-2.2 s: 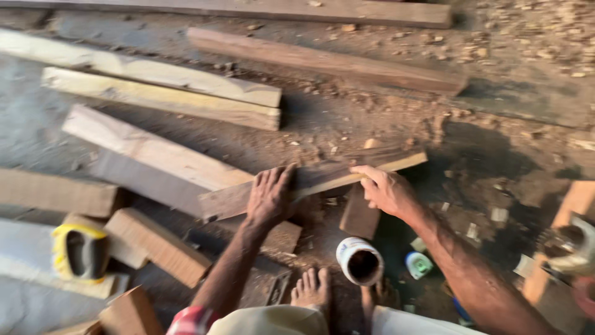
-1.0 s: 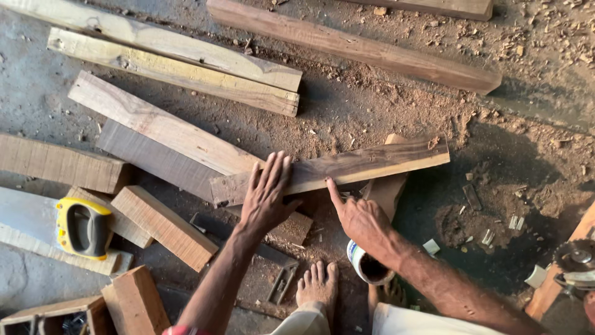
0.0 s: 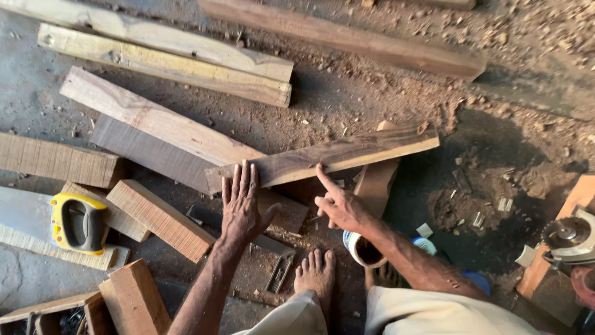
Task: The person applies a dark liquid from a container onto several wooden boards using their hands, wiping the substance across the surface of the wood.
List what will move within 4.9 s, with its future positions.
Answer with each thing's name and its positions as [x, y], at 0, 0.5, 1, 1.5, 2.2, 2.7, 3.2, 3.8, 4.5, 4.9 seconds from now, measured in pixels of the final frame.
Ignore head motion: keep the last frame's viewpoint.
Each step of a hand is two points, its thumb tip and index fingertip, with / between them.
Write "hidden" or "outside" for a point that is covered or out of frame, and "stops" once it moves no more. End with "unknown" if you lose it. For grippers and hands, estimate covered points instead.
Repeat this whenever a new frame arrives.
left hand: [279, 205]/[250, 166] [278, 207]/[251, 166] [276, 208]/[252, 165] [275, 213]/[252, 167] [278, 209]/[251, 163] [277, 212]/[252, 165] [277, 212]/[251, 165] [277, 211]/[251, 164] [303, 199]/[281, 157] [299, 202]/[284, 154]
right hand: [320, 200]/[323, 166] [331, 195]/[329, 161] [340, 187]/[324, 163] [350, 189]/[328, 165] [320, 200]/[320, 167] [323, 199]/[325, 165] [334, 183]/[321, 160] [329, 198]/[320, 175] [340, 191]/[327, 163] [342, 185]/[326, 160]

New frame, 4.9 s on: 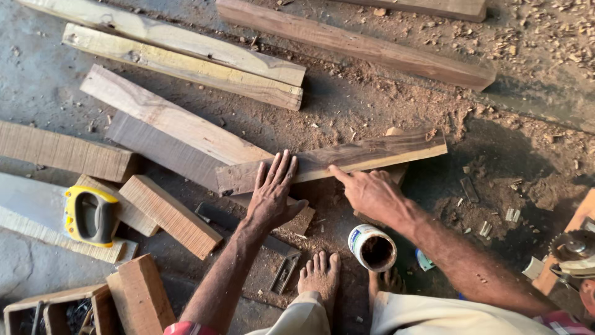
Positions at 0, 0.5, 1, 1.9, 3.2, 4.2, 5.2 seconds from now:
left hand: [305, 204]/[292, 157] [305, 205]/[292, 157] [305, 207]/[293, 158] [310, 203]/[298, 158] [317, 187]/[305, 143] [318, 184]/[307, 144] [314, 186]/[303, 142]
right hand: [348, 188]/[333, 164] [348, 188]/[334, 168] [350, 191]/[332, 169] [346, 191]/[347, 187] [446, 155]/[435, 139] [433, 153]/[425, 130] [511, 200]/[507, 181]

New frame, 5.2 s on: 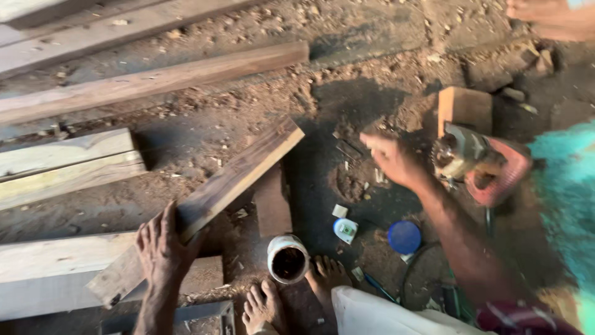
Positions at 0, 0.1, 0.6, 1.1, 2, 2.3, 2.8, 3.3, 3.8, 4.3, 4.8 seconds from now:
dark wooden board with a pale edge: [203, 207] [201, 208] [203, 206] [202, 208] [200, 222] [200, 221] [201, 221] [199, 219] [201, 221] [195, 226] [200, 224]
left hand: [207, 234]/[168, 202] [207, 234]/[169, 201] [205, 234]/[169, 203] [230, 207]/[203, 174] [230, 226]/[204, 191] stops
right hand: [372, 148]/[361, 134] [371, 174]/[363, 162] [354, 187]/[348, 176] [338, 179]/[339, 179] [310, 158]/[290, 142] [307, 163]/[283, 147] [304, 166]/[285, 146] [289, 170]/[279, 147] [300, 172]/[288, 149] [308, 162]/[287, 139] [324, 156]/[297, 141]

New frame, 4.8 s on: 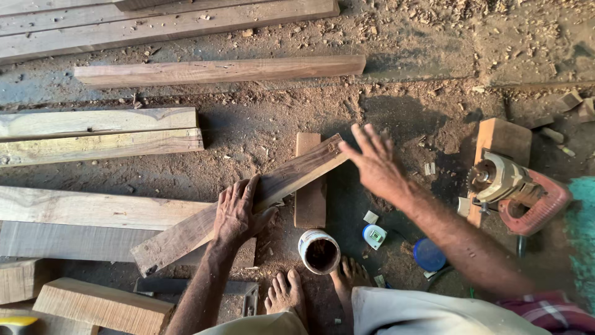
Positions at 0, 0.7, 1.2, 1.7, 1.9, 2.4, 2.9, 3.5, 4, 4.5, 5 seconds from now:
left hand: [273, 211]/[254, 174] [273, 210]/[255, 172] [274, 210]/[255, 173] [272, 212]/[255, 173] [272, 211]/[253, 175] [270, 210]/[253, 172] [270, 212]/[254, 173] [271, 210]/[254, 171] [265, 213]/[247, 175] [267, 226]/[245, 191] [266, 226]/[244, 188]
right hand: [367, 161]/[344, 143] [335, 178]/[328, 156] [333, 181]/[322, 165] [358, 163]/[348, 146] [367, 157]/[346, 140] [315, 201]/[305, 170] [325, 174]/[330, 142] [307, 203]/[306, 185] [413, 153]/[412, 138] [374, 147]/[376, 145] [356, 148]/[367, 125]

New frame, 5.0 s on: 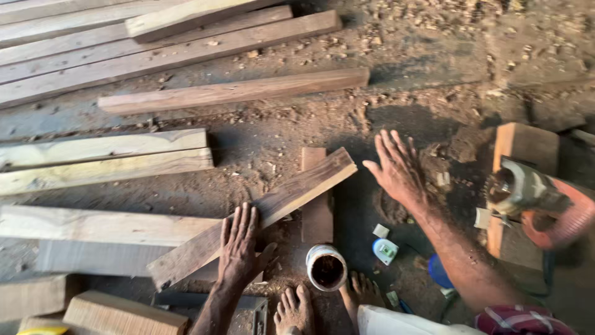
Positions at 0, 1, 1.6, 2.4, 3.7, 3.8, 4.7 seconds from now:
dark wooden board with a pale edge: [255, 216] [256, 217] [255, 216] [257, 216] [254, 215] [254, 217] [239, 208]
left hand: [272, 242]/[250, 206] [265, 254]/[246, 215] [258, 261]/[239, 225] [258, 263]/[239, 225] [272, 240]/[258, 206] [279, 236]/[269, 201] [252, 196]/[227, 176]
right hand: [359, 163]/[369, 140] [402, 169]/[402, 161] [418, 181]/[419, 177] [330, 189]/[339, 164] [296, 219]/[295, 190] [307, 203]/[308, 172] [336, 288]/[334, 280]

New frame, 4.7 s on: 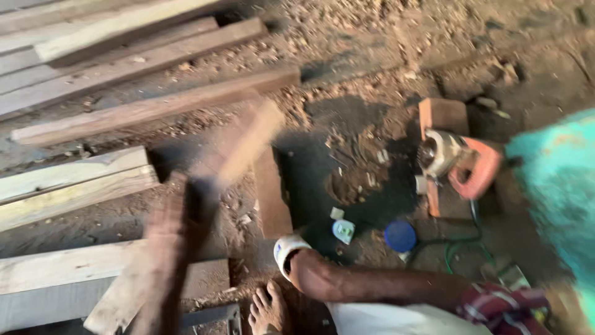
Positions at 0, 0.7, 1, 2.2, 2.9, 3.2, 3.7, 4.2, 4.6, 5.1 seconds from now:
dark wooden board with a pale edge: [191, 214] [210, 226] [227, 220] [231, 217] stops
left hand: [203, 201]/[173, 184] [194, 236]/[217, 236] [207, 250]/[200, 242] [212, 271]/[192, 253] [174, 287]/[133, 265] [176, 288]/[134, 265] [174, 288]/[135, 265] [174, 291]/[135, 268] [176, 287]/[135, 265] [185, 292]/[142, 273]
right hand: [306, 279]/[303, 272] [305, 277]/[301, 268] [309, 277]/[305, 269] [231, 243]/[208, 241] [212, 238]/[187, 237] [219, 244]/[196, 242] [229, 244]/[215, 250] [221, 241]/[205, 240] [218, 242]/[193, 238] [216, 252]/[197, 246]

